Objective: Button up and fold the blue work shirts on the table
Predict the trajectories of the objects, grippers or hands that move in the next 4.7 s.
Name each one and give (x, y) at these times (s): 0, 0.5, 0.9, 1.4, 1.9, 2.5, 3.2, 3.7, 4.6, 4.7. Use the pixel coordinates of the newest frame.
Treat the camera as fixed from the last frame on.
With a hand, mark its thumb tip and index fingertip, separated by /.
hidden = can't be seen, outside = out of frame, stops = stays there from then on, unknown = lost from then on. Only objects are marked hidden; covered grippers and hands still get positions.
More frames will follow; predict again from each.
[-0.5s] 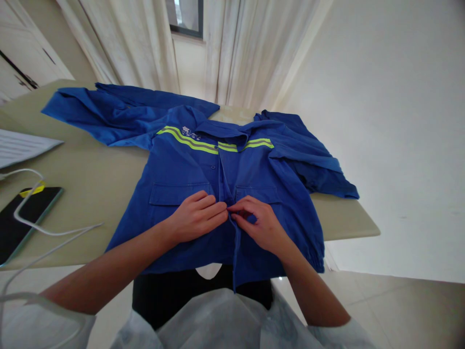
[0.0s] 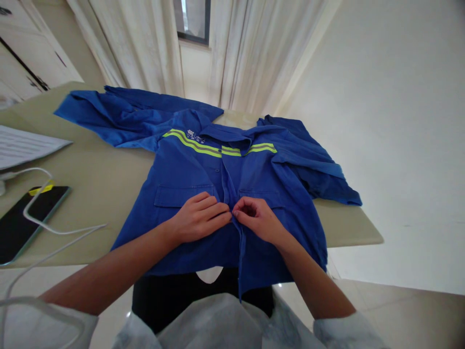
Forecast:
blue work shirt with yellow reflective stripes: (227, 191) (226, 192) (227, 195) (228, 198) (229, 200) (225, 199) (229, 192) stops
left hand: (225, 219)/(231, 220) (227, 227)/(228, 231) (226, 236)/(227, 237) (207, 279)/(220, 269) (211, 272)/(215, 265) (209, 204)/(216, 195) (215, 187)/(212, 188) (221, 182)/(221, 183) (222, 181)/(224, 183) (222, 183)/(225, 185)
right hand: (232, 213)/(234, 216) (230, 216)/(232, 218) (230, 220)/(231, 221) (244, 285)/(232, 256) (231, 314)/(225, 261) (216, 207)/(227, 204) (227, 180)/(228, 182) (226, 180)/(226, 180) (228, 184)/(228, 181) (229, 185)/(227, 182)

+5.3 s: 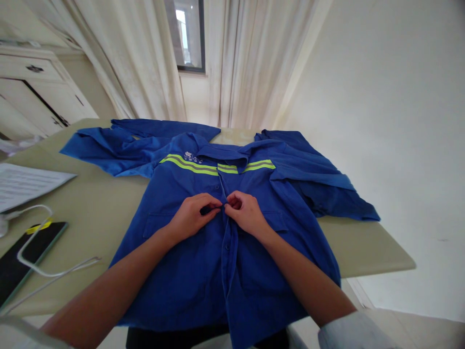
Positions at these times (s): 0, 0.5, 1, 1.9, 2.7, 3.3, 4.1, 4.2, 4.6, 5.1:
left hand: (218, 210)/(222, 208) (218, 208)/(220, 207) (218, 206)/(219, 207) (224, 206)/(218, 207) (220, 206)/(217, 214) (220, 206)/(215, 212) (219, 205)/(215, 210) (219, 205)/(216, 210) (218, 207)/(215, 210) (211, 206)/(215, 197)
right hand: (226, 207)/(225, 204) (222, 207)/(223, 206) (221, 207)/(223, 206) (223, 210)/(223, 210) (222, 209)/(222, 209) (221, 210)/(219, 208) (221, 204)/(224, 207) (221, 202)/(224, 206) (220, 208)/(219, 205) (225, 205)/(219, 195)

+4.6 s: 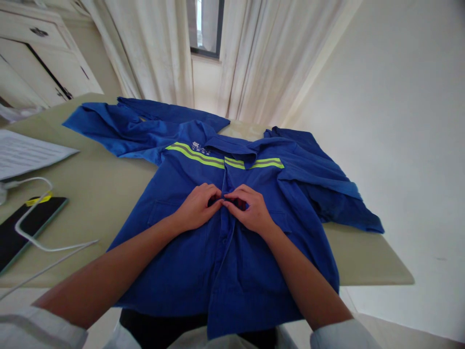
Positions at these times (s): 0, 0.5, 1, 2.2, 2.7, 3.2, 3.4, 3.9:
left hand: (223, 200)/(220, 203) (215, 199)/(220, 189) (225, 185)/(226, 181) (225, 178)/(227, 179) (224, 175)/(227, 173) (225, 177)/(229, 178) stops
right hand: (226, 202)/(224, 199) (229, 199)/(224, 188) (232, 182)/(231, 171) (233, 178)/(230, 176) stops

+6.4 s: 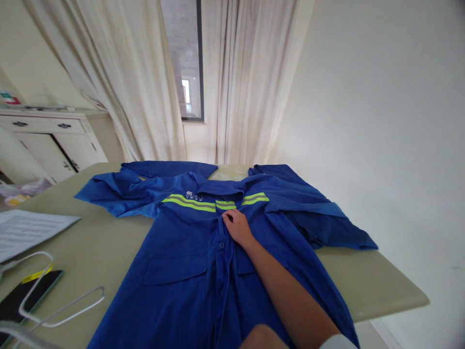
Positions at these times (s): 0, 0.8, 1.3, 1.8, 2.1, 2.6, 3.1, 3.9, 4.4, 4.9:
right hand: (224, 216)/(221, 220) (223, 215)/(221, 216) (218, 212)/(219, 207) (227, 207)/(224, 200) (230, 206)/(225, 199) (220, 214)/(220, 213) (224, 203)/(224, 200) (254, 183)/(253, 182) (334, 202)/(338, 204) unknown

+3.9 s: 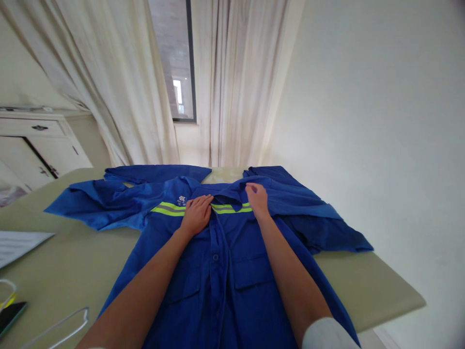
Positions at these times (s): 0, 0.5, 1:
left hand: (209, 208)/(214, 202) (213, 208)/(218, 190) (210, 246)/(220, 232)
right hand: (249, 188)/(248, 186) (329, 205)/(333, 207) unknown

